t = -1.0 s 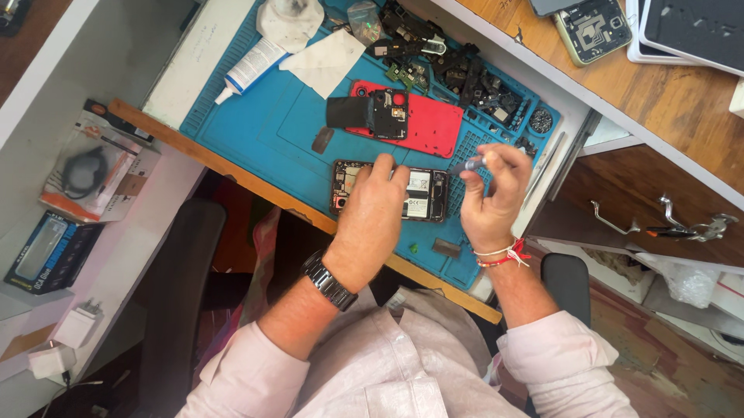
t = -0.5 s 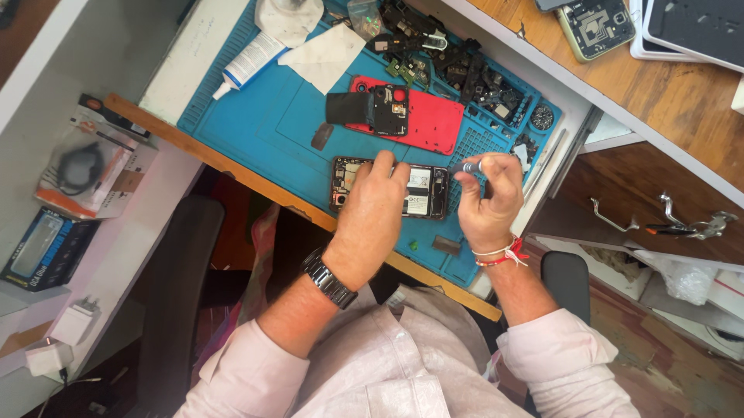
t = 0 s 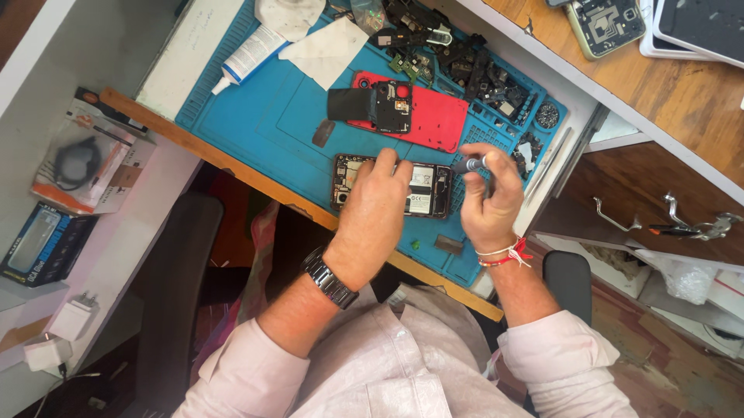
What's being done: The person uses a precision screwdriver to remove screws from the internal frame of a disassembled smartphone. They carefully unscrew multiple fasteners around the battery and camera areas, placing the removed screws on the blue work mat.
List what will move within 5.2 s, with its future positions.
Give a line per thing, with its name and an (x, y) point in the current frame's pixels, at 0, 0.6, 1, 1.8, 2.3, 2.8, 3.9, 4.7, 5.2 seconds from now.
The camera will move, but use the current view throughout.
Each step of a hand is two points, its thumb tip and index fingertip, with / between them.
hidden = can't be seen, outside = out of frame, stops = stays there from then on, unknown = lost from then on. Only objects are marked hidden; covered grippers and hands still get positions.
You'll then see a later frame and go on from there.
silver-blue precision screwdriver: (470, 165) (516, 154) (506, 167) (486, 186) (464, 197) (468, 197) (467, 197) (464, 204) (457, 202)
left hand: (388, 197)/(405, 174) (386, 199)/(404, 175) (397, 208)/(404, 172) (411, 209)/(404, 172) (419, 218)/(412, 200) (429, 270)/(424, 266) (435, 265)/(428, 255) (436, 249)/(426, 233) (436, 249)/(425, 234)
right hand: (464, 174)/(488, 155) (521, 153)/(567, 129) (487, 176)/(549, 139) (465, 195)/(521, 162) (456, 206)/(485, 179) (460, 202)/(489, 182) (454, 203)/(487, 180) (468, 204)/(483, 183) (448, 214)/(477, 195)

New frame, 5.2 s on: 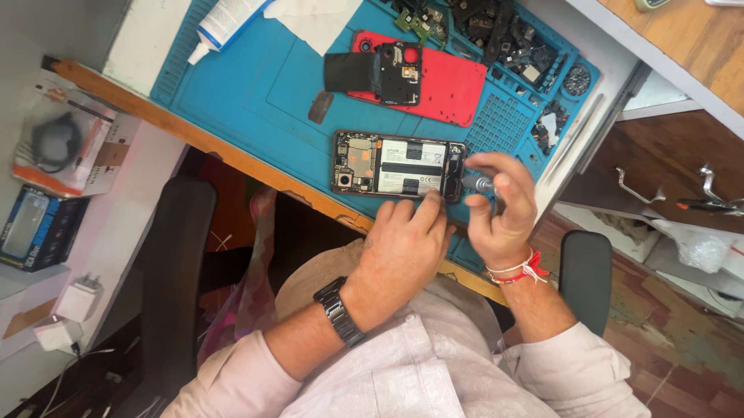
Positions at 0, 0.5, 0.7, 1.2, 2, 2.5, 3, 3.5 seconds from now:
silver-blue precision screwdriver: (478, 183) (479, 185) (481, 185) (489, 179) (498, 182) (499, 179) (496, 176) (531, 172)
left hand: (450, 232)/(439, 215) (449, 231)/(439, 215) (450, 231)/(439, 215) (453, 232)/(446, 211) (442, 224)/(451, 214) (438, 231)/(447, 219) (437, 214)/(446, 201) (440, 223)/(445, 215)
right hand: (465, 195)/(503, 178) (468, 187)/(509, 180) (479, 184)/(512, 175) (471, 183)/(517, 160) (479, 193)/(528, 163) (480, 192)/(529, 157) (477, 191)/(525, 157) (513, 184)/(577, 150)

